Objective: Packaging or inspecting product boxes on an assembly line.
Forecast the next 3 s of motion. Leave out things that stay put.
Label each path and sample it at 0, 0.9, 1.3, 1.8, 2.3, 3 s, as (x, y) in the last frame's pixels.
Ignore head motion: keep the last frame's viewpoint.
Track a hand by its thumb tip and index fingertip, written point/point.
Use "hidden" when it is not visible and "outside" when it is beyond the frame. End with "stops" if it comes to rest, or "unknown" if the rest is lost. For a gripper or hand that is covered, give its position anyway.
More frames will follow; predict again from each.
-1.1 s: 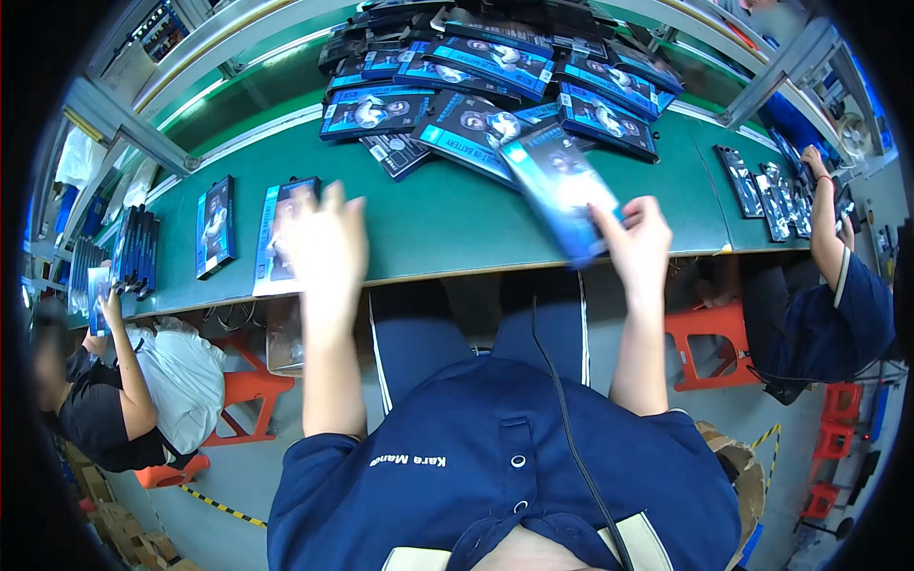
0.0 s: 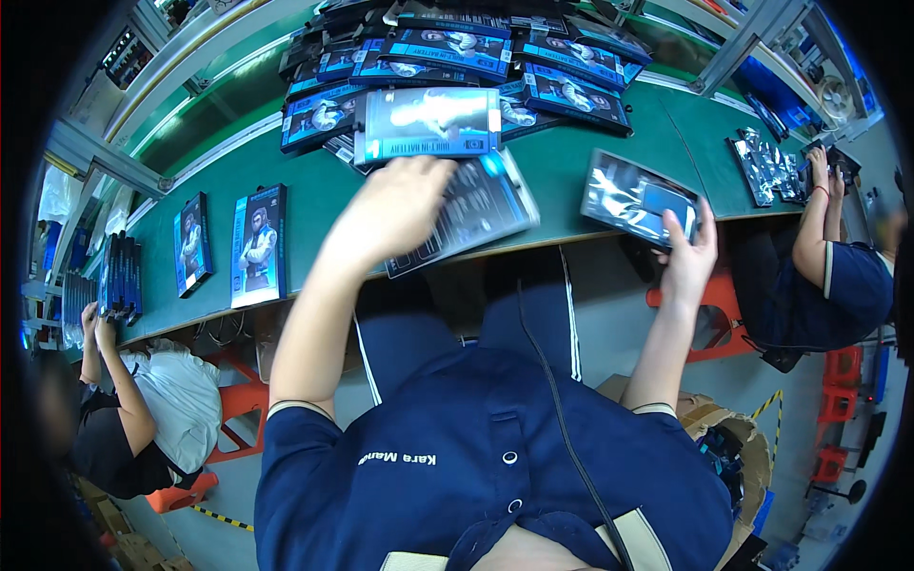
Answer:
blue and black product box: (468, 214) (501, 195) (461, 226) (456, 176) (451, 184) (252, 238)
black tray with plastic-wrapped battery: (640, 200) (586, 183) (612, 185) hidden hidden hidden
blue and black product box: (428, 123) (419, 140) (419, 140) hidden hidden (410, 203)
left hand: (450, 207)/(448, 167) (527, 252)/(526, 123) (531, 261)/(520, 109) (484, 181)/(399, 151) (422, 144)/(396, 135) (316, 234)/(284, 198)
right hand: (667, 211)/(696, 197) (620, 197)/(630, 176) (632, 171)/(665, 98) (507, 137)/(495, 105) (473, 154)/(510, 131) (473, 217)/(484, 207)

